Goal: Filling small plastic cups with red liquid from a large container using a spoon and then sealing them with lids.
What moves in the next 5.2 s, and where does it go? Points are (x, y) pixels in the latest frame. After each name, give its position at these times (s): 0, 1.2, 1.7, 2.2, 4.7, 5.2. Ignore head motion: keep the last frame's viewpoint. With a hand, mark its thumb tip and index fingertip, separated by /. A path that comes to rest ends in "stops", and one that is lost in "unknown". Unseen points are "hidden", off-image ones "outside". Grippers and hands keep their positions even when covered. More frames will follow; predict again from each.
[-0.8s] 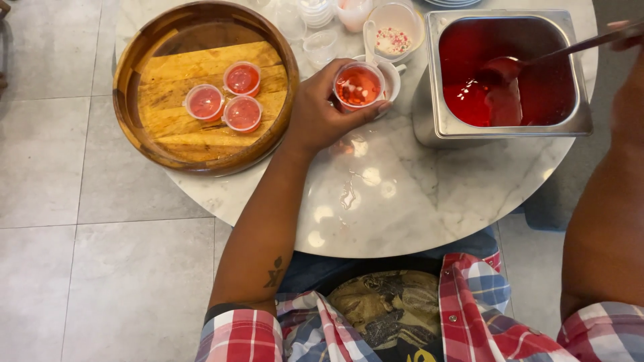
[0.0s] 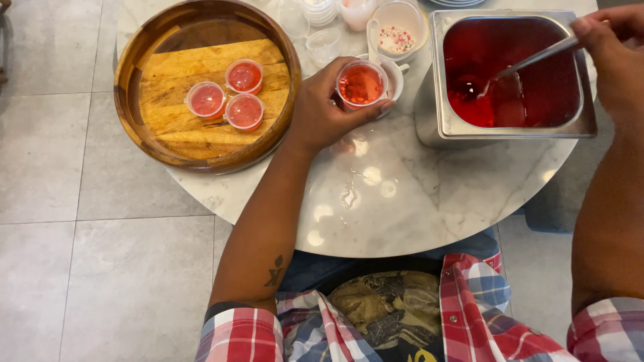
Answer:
long metal spoon: (533, 59) (538, 68) (538, 46) (538, 29) hidden hidden
right hand: (579, 23)/(589, 21) (623, 9)/(617, 19) unknown

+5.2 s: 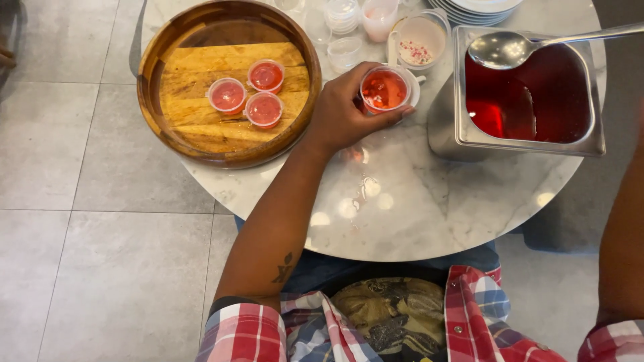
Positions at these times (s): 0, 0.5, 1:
long metal spoon: hidden (546, 69) (527, 67)

